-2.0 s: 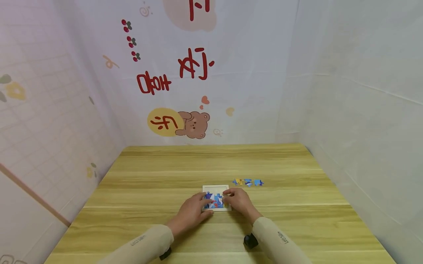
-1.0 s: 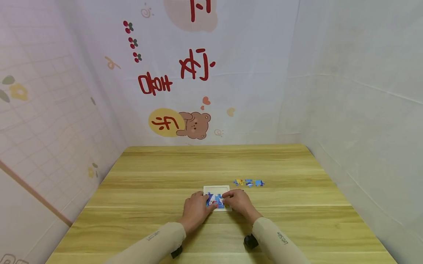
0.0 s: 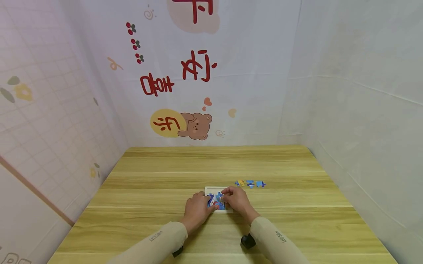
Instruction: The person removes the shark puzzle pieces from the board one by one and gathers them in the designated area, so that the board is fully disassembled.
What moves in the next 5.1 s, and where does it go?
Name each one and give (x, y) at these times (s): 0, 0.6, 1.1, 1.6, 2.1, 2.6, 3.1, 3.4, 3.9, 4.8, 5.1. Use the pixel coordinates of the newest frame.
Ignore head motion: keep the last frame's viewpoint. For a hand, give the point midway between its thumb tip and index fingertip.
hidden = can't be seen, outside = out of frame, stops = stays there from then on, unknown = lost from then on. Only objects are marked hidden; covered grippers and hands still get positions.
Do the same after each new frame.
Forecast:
light blue and white puzzle piece: (219, 197) (221, 196) (241, 186) (255, 193) stops
right hand: (221, 199) (225, 197) (246, 188) (260, 195) (259, 196) (259, 193) (229, 194) (217, 197) (213, 200) stops

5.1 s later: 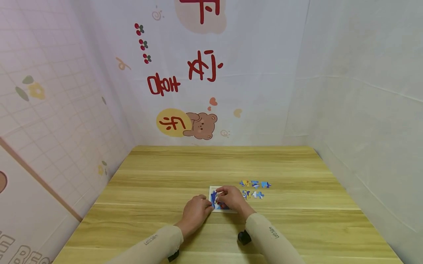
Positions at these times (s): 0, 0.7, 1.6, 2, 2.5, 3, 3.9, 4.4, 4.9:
dark blue and white puzzle piece: (215, 197) (230, 190) (272, 190) (271, 194) stops
left hand: (212, 209) (212, 209) (212, 209) (212, 209) (211, 209) (212, 209) (222, 206) stops
right hand: (216, 198) (232, 191) (276, 191) (275, 195) (275, 196) (274, 194) (236, 203) (234, 207) (233, 208)

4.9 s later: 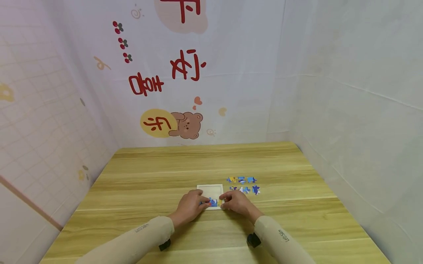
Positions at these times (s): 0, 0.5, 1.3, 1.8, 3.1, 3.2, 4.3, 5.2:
yellow and blue corner puzzle piece: (218, 202) (218, 203) (218, 202) (217, 202) (232, 200) (232, 201) (235, 201) hidden
right hand: (219, 206) (219, 205) (218, 204) (218, 205) (234, 202) (235, 202) (238, 201) (225, 202)

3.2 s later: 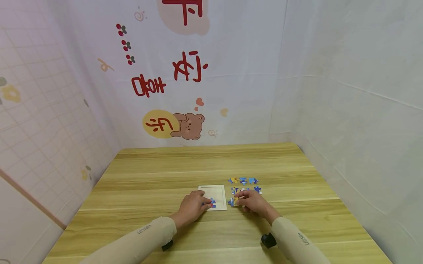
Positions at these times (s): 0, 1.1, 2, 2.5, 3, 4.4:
left hand: (211, 206) (211, 206) (206, 205) (201, 206) stops
right hand: (236, 202) (239, 202) (226, 203) (214, 206) stops

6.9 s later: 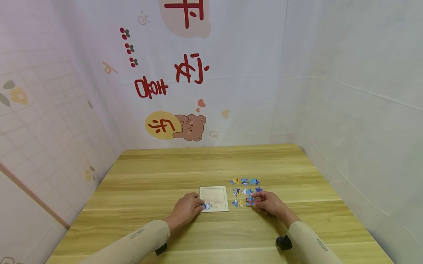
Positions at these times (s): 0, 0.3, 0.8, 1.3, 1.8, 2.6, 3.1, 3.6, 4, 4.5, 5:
blue and white corner puzzle piece: (207, 205) (207, 205) (207, 205) (207, 205) (207, 205) (205, 205) (204, 205) (205, 204) (208, 203) (214, 200) (221, 198)
right hand: (253, 203) (253, 204) (252, 204) (245, 200) (212, 204) (208, 209) (207, 207) (206, 206) (209, 204) (216, 202) (223, 199)

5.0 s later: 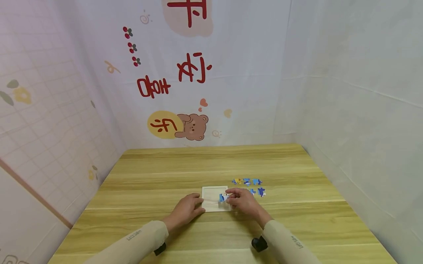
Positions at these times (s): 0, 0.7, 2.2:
blue and white corner puzzle piece: (223, 198) (240, 192) (264, 203)
right hand: (225, 199) (243, 192) (266, 204)

